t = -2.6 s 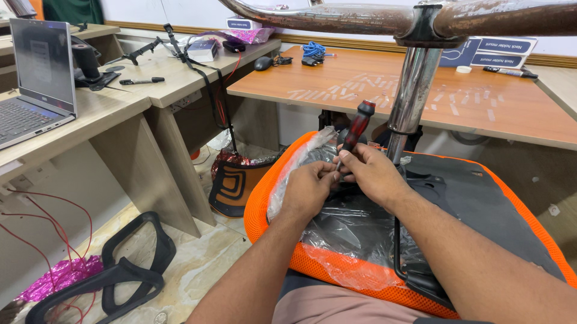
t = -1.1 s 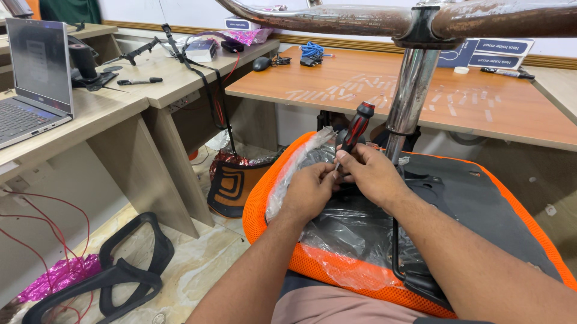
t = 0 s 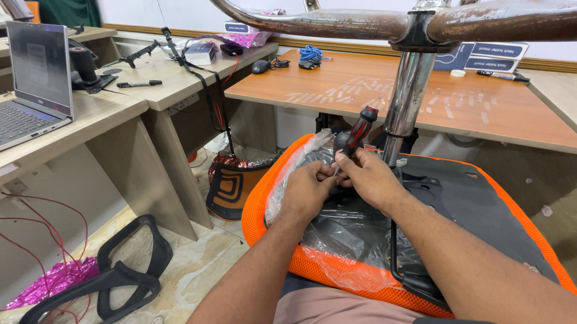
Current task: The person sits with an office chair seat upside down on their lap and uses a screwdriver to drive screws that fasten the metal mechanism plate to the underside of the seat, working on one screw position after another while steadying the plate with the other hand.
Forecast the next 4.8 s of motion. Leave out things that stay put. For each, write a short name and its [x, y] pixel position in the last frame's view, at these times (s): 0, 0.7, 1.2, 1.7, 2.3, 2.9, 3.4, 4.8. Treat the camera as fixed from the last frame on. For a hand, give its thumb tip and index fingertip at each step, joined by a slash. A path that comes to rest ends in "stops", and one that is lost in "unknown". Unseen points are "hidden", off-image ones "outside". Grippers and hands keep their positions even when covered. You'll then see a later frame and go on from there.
red and black screwdriver: [352, 142] [352, 142] [351, 143] [338, 139] [345, 141] [352, 143] [368, 139] [359, 140]
left hand: [337, 178]/[331, 178] [322, 197]/[321, 190] [323, 196]/[319, 194] [325, 190]/[324, 185] [327, 189]/[325, 186] [334, 186]/[328, 185] [347, 187]/[336, 184] [336, 197]/[329, 190]
right hand: [339, 154]/[336, 165] [338, 156]/[338, 164] [340, 152]/[340, 161] [335, 156]/[333, 140] [333, 158]/[335, 143] [333, 160]/[338, 142] [353, 153]/[356, 139] [345, 151]/[351, 139]

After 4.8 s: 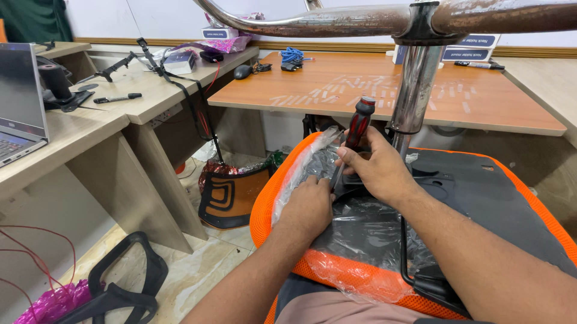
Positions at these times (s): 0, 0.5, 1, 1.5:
red and black screwdriver: [353, 139] [340, 140] [334, 143] [338, 144]
right hand: [340, 151]/[344, 139] [329, 157]/[334, 145] stops

